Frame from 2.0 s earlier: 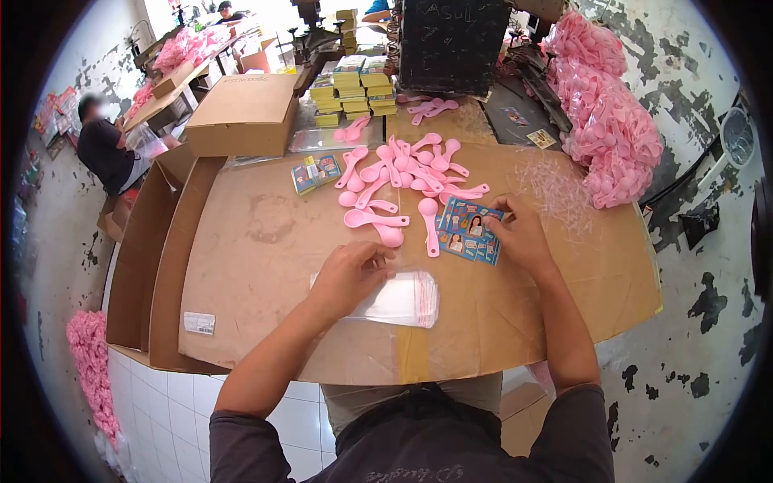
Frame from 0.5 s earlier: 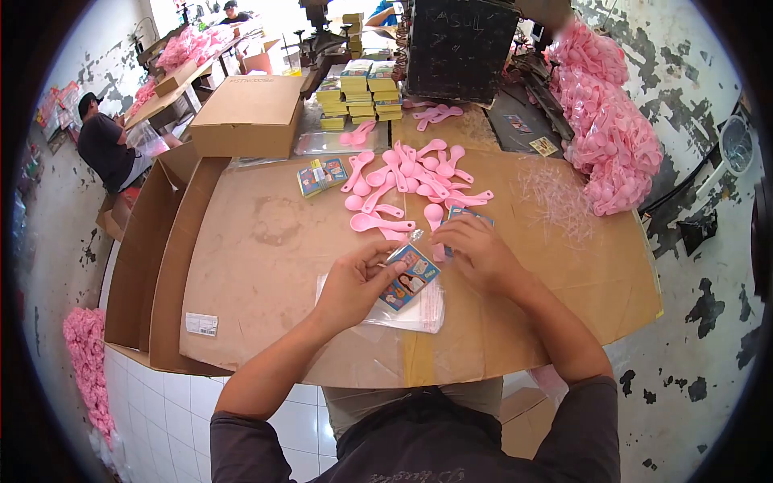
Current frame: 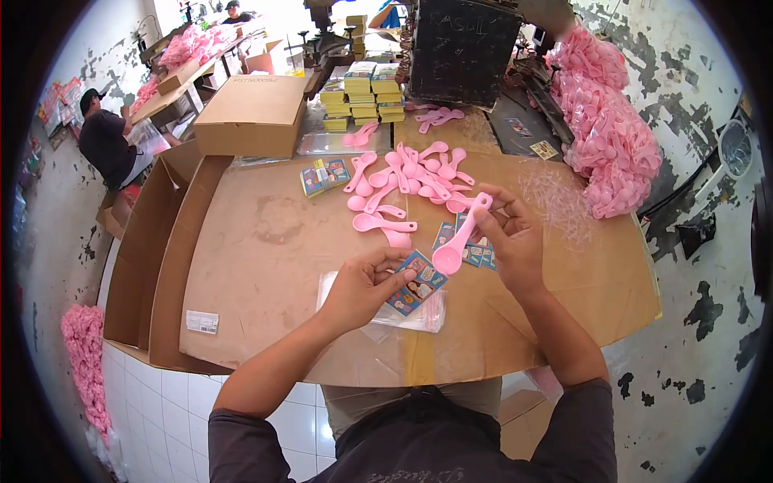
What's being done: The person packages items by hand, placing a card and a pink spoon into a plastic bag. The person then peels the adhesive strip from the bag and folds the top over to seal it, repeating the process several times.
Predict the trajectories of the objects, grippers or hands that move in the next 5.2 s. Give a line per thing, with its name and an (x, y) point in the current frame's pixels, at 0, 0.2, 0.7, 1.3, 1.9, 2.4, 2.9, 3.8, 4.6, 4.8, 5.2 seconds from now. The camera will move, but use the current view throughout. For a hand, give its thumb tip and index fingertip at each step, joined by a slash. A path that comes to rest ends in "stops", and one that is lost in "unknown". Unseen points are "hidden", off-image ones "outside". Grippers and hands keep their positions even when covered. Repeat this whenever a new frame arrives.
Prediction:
blue picture card with yellow back: (414, 283) (419, 288) (413, 308) (415, 325) (420, 320) (424, 317) (418, 321) (418, 297) (431, 291) stops
clear plastic bag: (409, 289) (413, 295) (410, 310) (410, 320) (424, 284) (420, 308) (418, 311) (418, 293) (431, 291) stops
pink plastic spoon: (461, 235) (460, 239) (446, 255) (410, 317) hidden hidden hidden hidden hidden (428, 325) (427, 329)
left hand: (411, 274)/(414, 257) (414, 276)/(418, 261) (419, 281)/(423, 263) (422, 290)/(432, 268) (428, 286)/(435, 251) (424, 289)/(422, 251) (430, 299)/(430, 255) (410, 269)/(411, 237) (410, 266)/(417, 256) stops
right hand: (478, 213)/(477, 189) (477, 216)/(478, 191) (463, 238)/(467, 212) (446, 279)/(432, 278) (457, 263)/(448, 249) (436, 265)/(437, 250) (455, 254)/(458, 240) (580, 194)/(576, 174) (450, 261)/(443, 256) (452, 260)/(444, 253) (457, 264)/(446, 261)

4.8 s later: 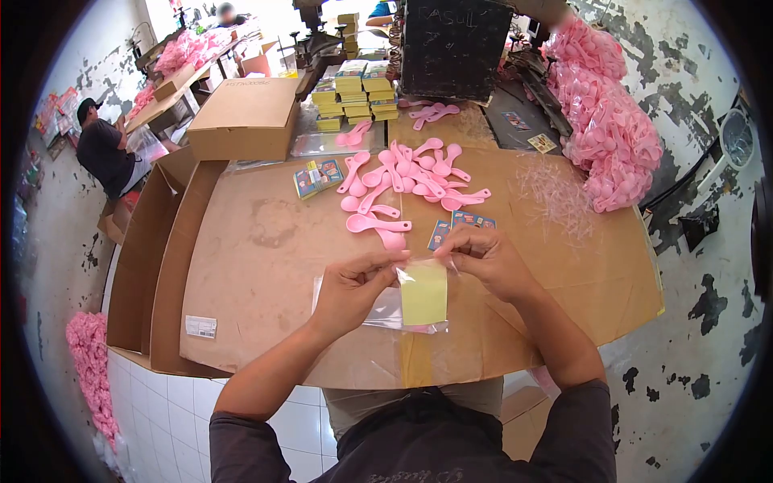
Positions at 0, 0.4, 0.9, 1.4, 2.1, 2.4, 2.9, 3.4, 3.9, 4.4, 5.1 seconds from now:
blue picture card with yellow back: (424, 292) (425, 294) (422, 273) (263, 184) hidden hidden hidden hidden hidden hidden hidden
clear plastic bag: (424, 295) (425, 297) (423, 277) (268, 189) hidden hidden hidden hidden hidden hidden hidden
pink plastic spoon: (422, 327) (421, 331) (424, 309) (294, 215) hidden hidden hidden hidden hidden hidden hidden
blue picture card with yellow back: (473, 222) (473, 222) (473, 222) (471, 230) (473, 224) (438, 274) (449, 244) (453, 244) (445, 260) (436, 275) (398, 296)
clear plastic bag: hidden hidden hidden (377, 302) (382, 295) (382, 295) (387, 288) (389, 292) (389, 302) (390, 307) (398, 300)
left hand: (397, 267)/(405, 252) (397, 268)/(406, 257) (392, 261)/(396, 235) (229, 207)/(241, 186) (391, 281)/(388, 269) (384, 269)/(380, 261) (393, 269)/(391, 248) (400, 277)/(401, 259) (404, 284)/(407, 259) (407, 287)/(409, 259) (404, 281)/(407, 257)
right hand: (445, 260)/(437, 254) (450, 264)/(439, 261) (441, 276)/(426, 254) (472, 236)/(467, 212) (484, 225)/(483, 214) (449, 271)/(439, 256) (459, 246)/(455, 228) (463, 244)/(460, 224) (456, 255)/(447, 235) (450, 266)/(442, 249) (460, 208)/(458, 201)

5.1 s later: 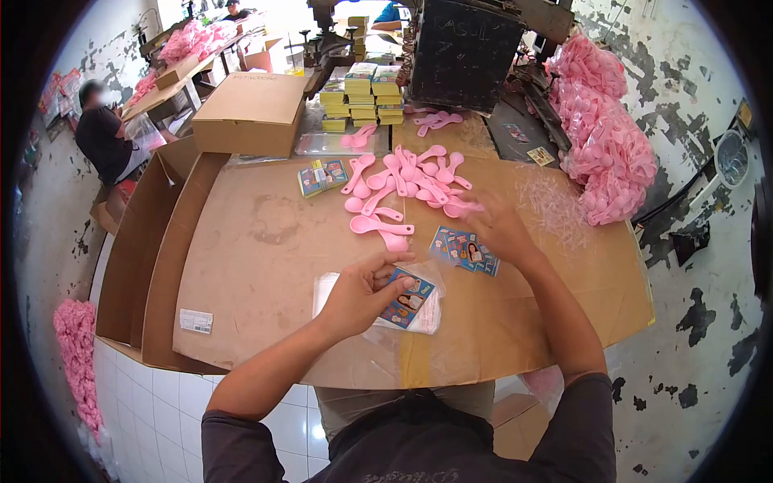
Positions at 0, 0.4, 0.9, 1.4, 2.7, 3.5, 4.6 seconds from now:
blue picture card with yellow back: (403, 297) (398, 292) (405, 308) (402, 315) hidden (411, 320) (418, 297)
clear plastic bag: (402, 301) (397, 294) (403, 310) (401, 317) (416, 284) (410, 311) (417, 296)
pink plastic spoon: (463, 208) (464, 207) (441, 256) (441, 255) hidden hidden hidden
left hand: (410, 282)/(413, 260) (403, 271)/(406, 260) (411, 285)/(417, 266) (411, 287)/(419, 266) (404, 288)/(416, 243) (413, 290)/(415, 252) (402, 266)/(404, 237)
right hand: (464, 215)/(462, 208) (486, 199)/(485, 185) (461, 230)/(462, 214) (464, 220)/(465, 207) (450, 265)/(444, 259) (428, 272)/(428, 253) (431, 279)/(419, 254)

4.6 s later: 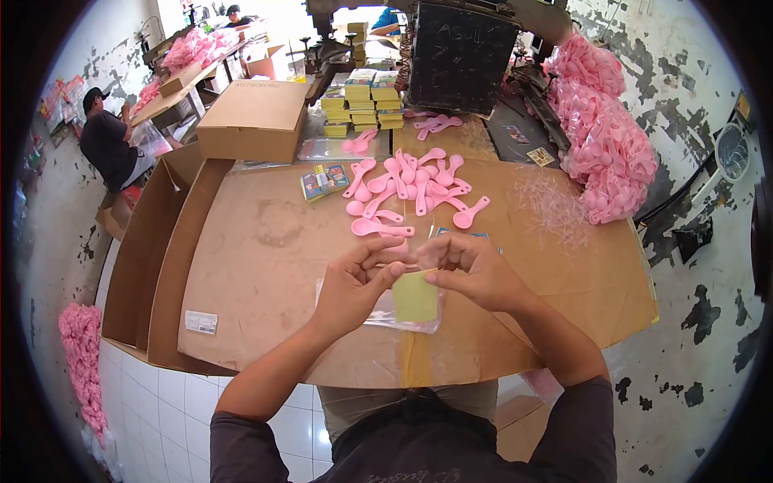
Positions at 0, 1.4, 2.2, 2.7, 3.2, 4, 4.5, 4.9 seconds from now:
blue picture card with yellow back: (415, 296) (423, 292) (154, 231) hidden hidden hidden hidden hidden
clear plastic bag: (415, 295) (423, 296) (155, 233) hidden hidden hidden hidden hidden
blue picture card with yellow back: hidden hidden (466, 248) (467, 247) (453, 247) (426, 282) (411, 281) (421, 279)
clear plastic bag: hidden hidden (378, 296) (381, 292) (386, 295) (400, 308) (408, 287) (417, 284)
pink plastic spoon: (471, 213) (471, 213) (471, 213) (471, 213) (471, 213) (471, 213) (467, 212) (466, 243)
left hand: (399, 265)/(401, 238) (398, 272)/(406, 262) (233, 205)/(244, 182) (398, 279)/(391, 270) (403, 269)/(402, 270) (414, 289)/(415, 283) (409, 272)/(411, 267) (417, 266)/(421, 261)
right hand: (428, 278)/(417, 253) (441, 268)/(433, 251) (479, 255)/(477, 233) (476, 250)/(475, 235) (465, 245)/(461, 228) (435, 276)/(439, 261) (484, 221)/(476, 204) (480, 238)/(471, 235)

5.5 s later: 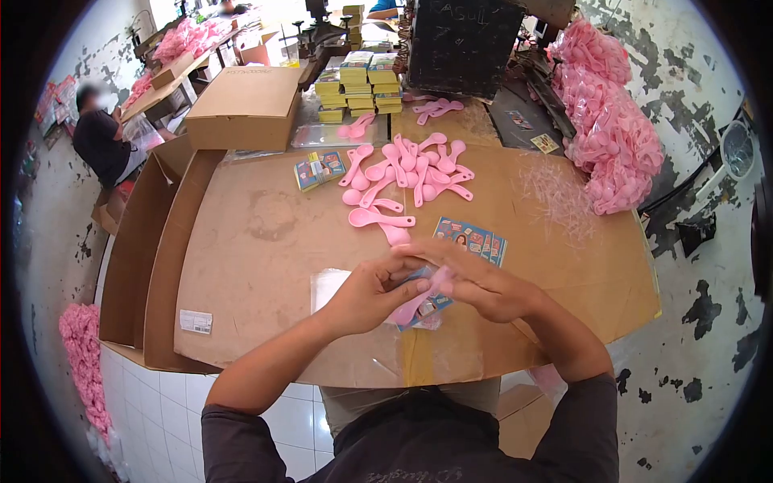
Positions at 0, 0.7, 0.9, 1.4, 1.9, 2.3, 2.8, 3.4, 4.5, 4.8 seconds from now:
blue picture card with yellow back: (423, 299) (424, 293) (424, 291) (425, 286) (419, 304) (418, 309) (418, 301) (421, 281) stops
clear plastic bag: (414, 305) (432, 264) (425, 275) (424, 284) (418, 295) (417, 303) (416, 292) (420, 284) stops
pink plastic spoon: (417, 302) (419, 307) (420, 309) (422, 313) (406, 326) (395, 335) (417, 329) (418, 311) stops
left hand: (426, 283)/(434, 269) (424, 296)/(434, 256) (423, 276)/(436, 255) (412, 264)/(425, 256) (412, 264)/(418, 240) (419, 281)/(419, 241) (407, 259)/(413, 234) (404, 254)/(409, 234) (396, 259)/(408, 247) (401, 257)/(410, 246)
right hand: (442, 282)/(417, 249) (461, 262)/(454, 250) (453, 262)/(445, 250) (446, 252)/(440, 238) (444, 240)/(443, 224) (439, 241)/(440, 233) (595, 200)/(591, 178) (435, 261)/(421, 246) (440, 251)/(428, 245) (438, 252)/(428, 246)

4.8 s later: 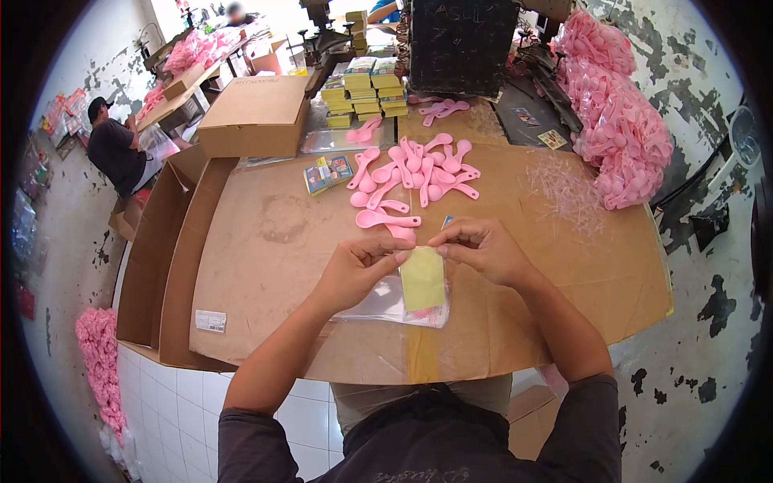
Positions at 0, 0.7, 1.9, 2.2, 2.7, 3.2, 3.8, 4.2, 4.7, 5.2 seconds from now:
blue picture card with yellow back: (423, 279) (417, 266) (199, 191) hidden hidden hidden hidden hidden hidden hidden
clear plastic bag: (424, 284) (419, 270) (206, 198) hidden hidden hidden hidden hidden hidden hidden
pink plastic spoon: (422, 313) (418, 300) (224, 215) hidden hidden hidden hidden hidden hidden hidden
blue picture card with yellow back: (463, 236) (463, 236) (463, 236) (463, 236) (463, 236) (463, 233) (470, 233) (444, 264) (446, 258) (419, 247)
clear plastic bag: hidden hidden (383, 297) (383, 297) (383, 297) (379, 277) (379, 280) (378, 283) (370, 272) (377, 283)
left hand: (403, 256)/(413, 245) (397, 250)/(405, 234) (189, 217)/(198, 208) (245, 218)/(236, 199) (393, 324)/(417, 255) (397, 300)/(398, 240) (392, 269)/(391, 255) (389, 266)/(386, 259) (378, 240)/(379, 216) (398, 257)/(397, 226)
right hand: (439, 250)/(430, 244) (435, 270)/(423, 249) (487, 247)/(484, 221) (475, 251)/(485, 218) (470, 261)/(481, 222) (473, 252)/(481, 217) (489, 236)/(491, 219) (468, 260)/(462, 252) (463, 251)/(457, 240) (439, 230)/(428, 212)

